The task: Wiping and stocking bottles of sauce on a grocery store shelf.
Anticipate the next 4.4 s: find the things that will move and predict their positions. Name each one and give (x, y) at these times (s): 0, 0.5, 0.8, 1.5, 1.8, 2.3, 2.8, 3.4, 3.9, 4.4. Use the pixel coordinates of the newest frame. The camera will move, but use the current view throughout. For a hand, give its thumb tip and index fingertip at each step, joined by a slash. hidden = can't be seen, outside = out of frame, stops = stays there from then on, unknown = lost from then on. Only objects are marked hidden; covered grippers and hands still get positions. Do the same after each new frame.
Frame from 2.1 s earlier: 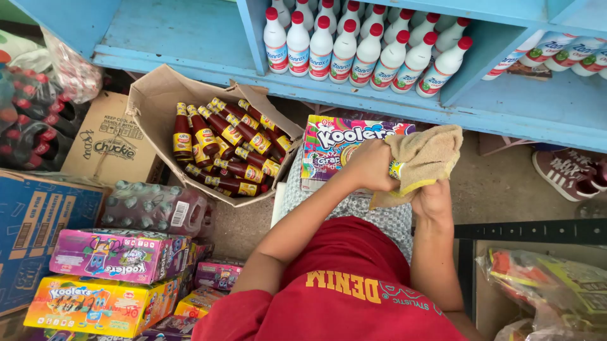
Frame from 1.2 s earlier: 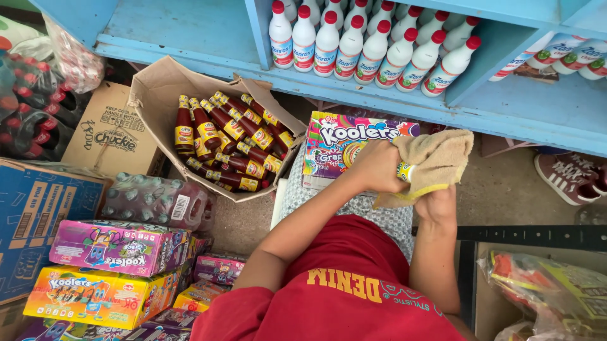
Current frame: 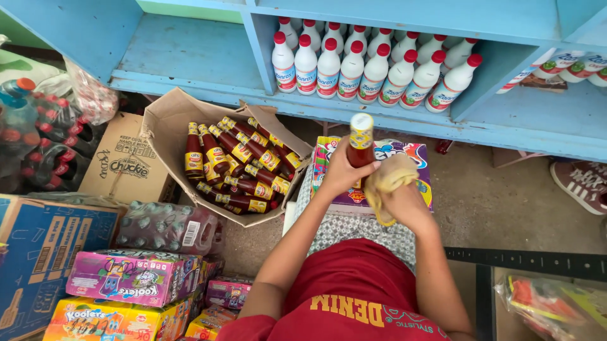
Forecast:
red sauce bottle with yellow label: (360, 152) (322, 58) outside outside outside outside outside outside stops
tan cloth with yellow trim: (391, 180) (334, 231) stops
left hand: (383, 168)/(365, 140) (351, 51)/(323, 44) outside outside outside outside outside stops
right hand: (380, 193)/(380, 183) (345, 125)/(365, 77) (332, 38)/(347, 3) outside outside outside outside stops

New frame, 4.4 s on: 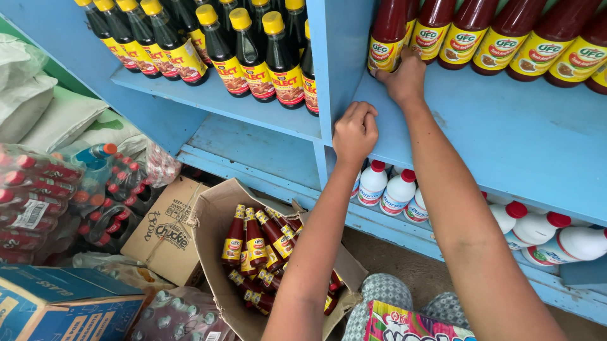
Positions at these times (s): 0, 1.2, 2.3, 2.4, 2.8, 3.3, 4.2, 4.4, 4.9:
red sauce bottle with yellow label: hidden (321, 300) (320, 294) (318, 294) (310, 310) outside outside outside outside
left hand: (364, 116)/(371, 114) (285, 285)/(291, 288) (296, 261)/(298, 267) (293, 261)/(298, 268) (298, 276)/(298, 285) outside outside outside (511, 303)/(501, 280)
right hand: (376, 73)/(393, 51) outside outside outside outside outside outside outside outside

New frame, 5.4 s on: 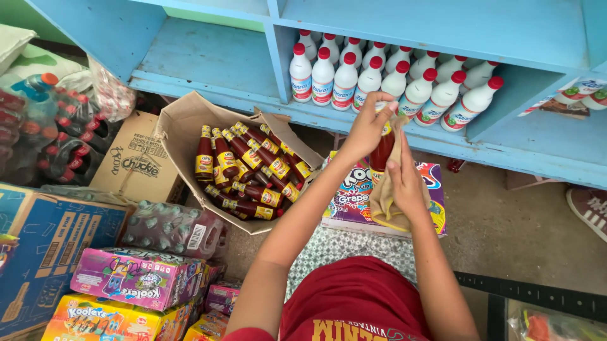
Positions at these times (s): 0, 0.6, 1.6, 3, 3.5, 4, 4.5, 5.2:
red sauce bottle with yellow label: (382, 152) (384, 145) (398, 143) (397, 144) (407, 142) (393, 159) (393, 165) (393, 187)
tan cloth with yellow trim: (391, 189) (394, 180) (411, 168) (412, 171) (413, 178) (419, 143) (400, 166) (394, 170)
left hand: (395, 105)/(393, 100) (410, 95)/(405, 92) (423, 92)/(421, 89) (429, 94)/(426, 89) (435, 97)/(432, 91) (435, 116)/(430, 111) (419, 137)/(424, 138) (394, 204)/(396, 171)
right hand: (391, 160)/(401, 132) (393, 143)/(405, 115) (409, 165)/(407, 144) (413, 152)/(405, 134) (404, 194)/(394, 184) (395, 149)/(453, 121) (373, 180)/(395, 150) (374, 177)/(390, 160)

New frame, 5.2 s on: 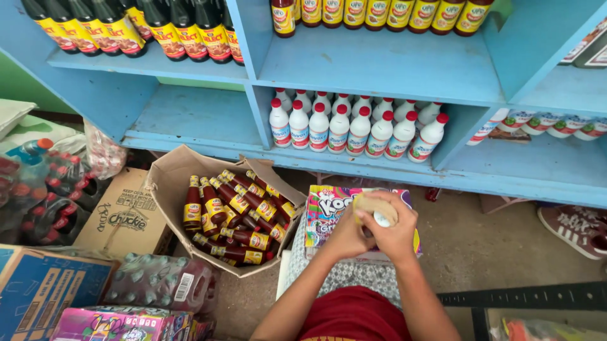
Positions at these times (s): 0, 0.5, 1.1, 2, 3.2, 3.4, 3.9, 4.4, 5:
red sauce bottle with yellow label: (376, 224) (396, 229) (379, 224) (369, 222) (362, 231) (359, 232) (356, 231) stops
tan cloth with yellow trim: (374, 207) (395, 231) (376, 217) (363, 203) (357, 206) (355, 209) (359, 208) (362, 203) (368, 220)
left hand: (380, 241)/(378, 209) (382, 247)/(387, 229) (381, 237)/(388, 205) (388, 210)/(391, 204) (378, 222)/(383, 214) (375, 220)/(379, 213) (371, 218)/(375, 212) (371, 209)/(379, 207) (372, 210)/(380, 207)
right hand: (356, 215)/(368, 198) (383, 248)/(376, 231) (358, 231)/(367, 210) (366, 224)/(366, 211) (376, 215)/(363, 226) (373, 218)/(362, 223) (375, 212)/(369, 206) (368, 207)/(357, 213) (369, 210)/(363, 230)

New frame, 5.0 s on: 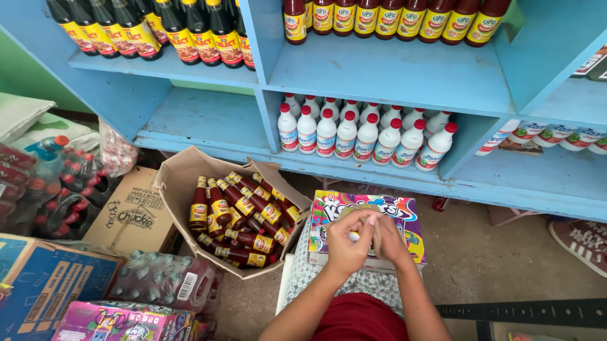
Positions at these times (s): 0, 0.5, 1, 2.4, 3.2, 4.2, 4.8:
right hand: (372, 218)/(365, 237) (370, 219)/(360, 224) (374, 221)/(363, 226) (371, 217)/(359, 222) (374, 215)/(358, 222) (380, 216)/(368, 224) (373, 221)/(358, 226)

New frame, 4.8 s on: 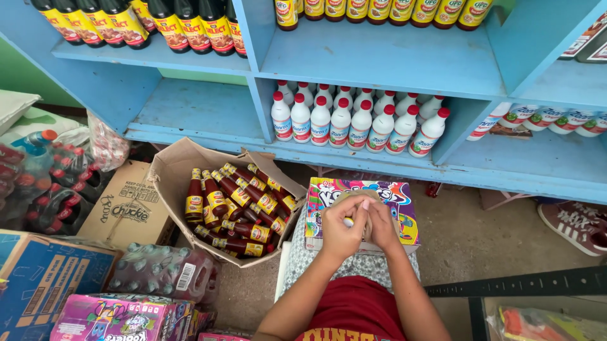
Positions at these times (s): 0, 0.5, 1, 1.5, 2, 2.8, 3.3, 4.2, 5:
red sauce bottle with yellow label: (356, 222) (355, 216) (358, 218) (354, 217) (358, 216) (363, 210) (361, 212) (354, 209) (353, 208)
tan cloth with yellow trim: (362, 201) (361, 195) (366, 208) (363, 206) (369, 219) (372, 213) (373, 211) (357, 219) (365, 217)
left hand: (366, 204)/(375, 203) (366, 201)/(375, 200) (365, 202)/(374, 202) (363, 200)/(373, 199) (369, 198)/(378, 196) (372, 186)/(382, 188) (368, 190)/(379, 191) (364, 188)/(375, 190) (357, 185)/(367, 187)
right hand: (366, 202)/(351, 209) (365, 200)/(355, 212) (368, 197)/(357, 203) (364, 197)/(351, 208) (371, 200)/(355, 213) (375, 215)/(364, 215) (362, 223)/(359, 201) (336, 221)/(348, 199) (350, 232)/(358, 198)

